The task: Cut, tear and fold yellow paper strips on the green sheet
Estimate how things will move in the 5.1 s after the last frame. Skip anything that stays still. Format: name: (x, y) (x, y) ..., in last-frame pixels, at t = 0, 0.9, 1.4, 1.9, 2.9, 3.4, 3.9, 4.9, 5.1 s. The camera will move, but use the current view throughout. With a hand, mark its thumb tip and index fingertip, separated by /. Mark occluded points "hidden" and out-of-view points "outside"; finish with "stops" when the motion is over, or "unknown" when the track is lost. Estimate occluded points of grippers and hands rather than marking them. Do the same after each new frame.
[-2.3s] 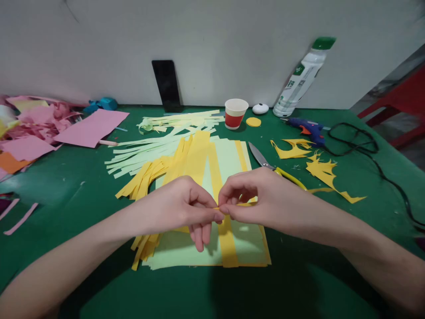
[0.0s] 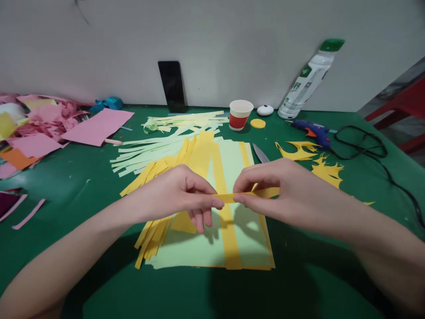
long yellow paper strip: (229, 198) (236, 184) (233, 209) (249, 190) (255, 204) (243, 191) (236, 187) (239, 185) (251, 176)
left hand: (227, 206)/(218, 222) (222, 190)/(220, 203) (234, 210)/(229, 231) (206, 192)/(206, 204) (225, 209)/(228, 214) (214, 191)/(217, 196) (212, 189)/(215, 194) (199, 178)/(203, 183) (194, 157)/(196, 160)
right hand: (239, 196)/(240, 210) (251, 186)/(253, 193) (236, 205)/(236, 214) (267, 193)/(277, 203) (239, 206)/(240, 217) (248, 190)/(251, 199) (249, 184)/(250, 197) (247, 185)/(255, 202) (251, 178)/(255, 190)

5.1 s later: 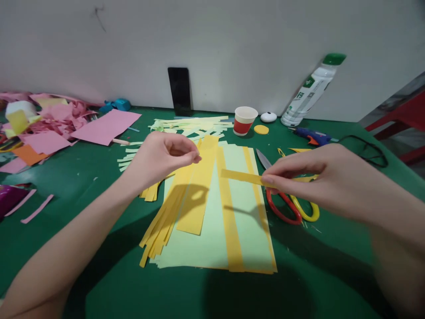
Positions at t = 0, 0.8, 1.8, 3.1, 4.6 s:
long yellow paper strip: (258, 180) (256, 200) (256, 199) (252, 184) (235, 167)
left hand: (204, 160)/(205, 163) (223, 185)/(225, 190) (225, 185)/(225, 188) (216, 185)/(218, 186) (183, 160)/(217, 152)
right hand: (258, 182)/(261, 194) (235, 190)/(235, 202) (237, 189)/(237, 200) (239, 177)/(233, 181) (262, 164)/(259, 169)

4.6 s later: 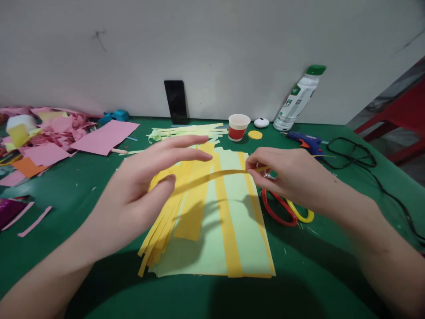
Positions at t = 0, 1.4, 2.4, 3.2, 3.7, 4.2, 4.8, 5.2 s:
long yellow paper strip: (229, 173) (215, 179) (229, 179) (223, 189) (220, 213) (238, 150) (238, 166) (214, 174)
left hand: (177, 169)/(207, 161) (207, 185)/(206, 202) (231, 188)/(227, 206) (232, 194)/(222, 214) (229, 210)/(239, 214) outside/(195, 300) (243, 173)/(254, 157) (239, 175)/(248, 167)
right hand: (253, 169)/(251, 174) (262, 155)/(264, 159) (231, 182)/(223, 175) (229, 174)/(232, 182) (262, 145)/(276, 151) (306, 112)/(314, 117) (253, 174)/(235, 181) (260, 174)/(268, 167)

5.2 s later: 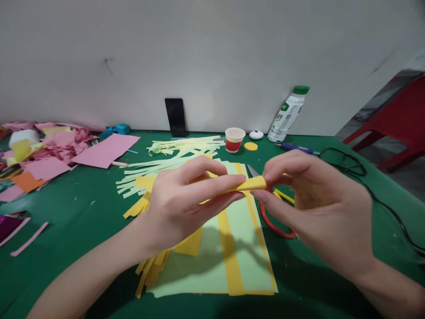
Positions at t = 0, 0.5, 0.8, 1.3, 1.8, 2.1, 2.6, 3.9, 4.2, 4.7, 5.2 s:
long yellow paper strip: (212, 191) (209, 205) (208, 204) (233, 188) (187, 232) (179, 243) (177, 234) (186, 223) (236, 205) (242, 211) (224, 210)
left hand: (235, 190)/(242, 183) (240, 193)/(246, 195) (237, 192)/(239, 192) (232, 189)/(234, 202) (235, 201)/(232, 217) (234, 208)/(234, 224) (226, 203)/(225, 219) (228, 199)/(226, 214) (236, 203)/(235, 217) (243, 214)/(239, 232) (219, 215)/(214, 232)
right hand: (254, 190)/(259, 185) (253, 189)/(248, 197) (248, 185)/(247, 193) (272, 165)/(278, 175) (243, 195)/(239, 201) (253, 204)/(254, 213) (291, 189)/(301, 198) (286, 175)/(292, 183) (248, 198)/(245, 207) (251, 206)/(253, 221) (270, 193)/(274, 203)

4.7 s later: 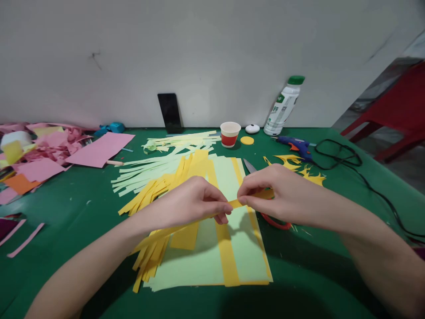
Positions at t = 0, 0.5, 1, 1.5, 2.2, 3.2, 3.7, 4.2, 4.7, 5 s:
long yellow paper strip: (234, 204) (217, 204) (248, 210) (251, 188) (250, 211) (302, 224) (252, 200) (254, 205) (303, 228) (248, 205)
left hand: (235, 207)/(231, 225) (211, 209)/(206, 226) (221, 216)/(219, 232) (201, 189)/(202, 197) (215, 203)/(220, 204) (206, 201)/(210, 204) (192, 183)/(195, 186) (189, 175)/(193, 176) (216, 209)/(219, 212) (202, 193)/(206, 197)
right hand: (242, 198)/(245, 213) (262, 185)/(267, 196) (230, 211)/(228, 224) (256, 185)/(263, 192) (233, 205)/(232, 213) (229, 204)/(229, 212) (242, 193)/(244, 201) (243, 197)/(245, 207) (227, 207)/(228, 214) (238, 198)/(240, 206)

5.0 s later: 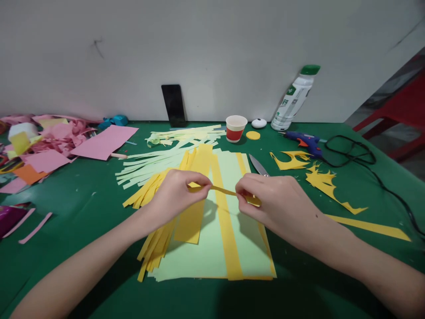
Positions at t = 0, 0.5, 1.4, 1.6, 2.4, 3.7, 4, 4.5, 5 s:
long yellow paper strip: (256, 201) (293, 183) (251, 202) (236, 192) (238, 172) (240, 169) (235, 161) (207, 168) (202, 162)
left hand: (207, 187)/(212, 192) (191, 165)/(194, 168) (219, 207)/(219, 215) (209, 195)/(208, 210) (195, 176)/(186, 194) (182, 164)/(178, 175) (167, 155)/(165, 165) (179, 167)/(174, 177) (155, 143)/(149, 156)
right hand: (245, 193)/(246, 202) (274, 182)/(273, 188) (239, 202)/(237, 210) (253, 190)/(255, 196) unknown

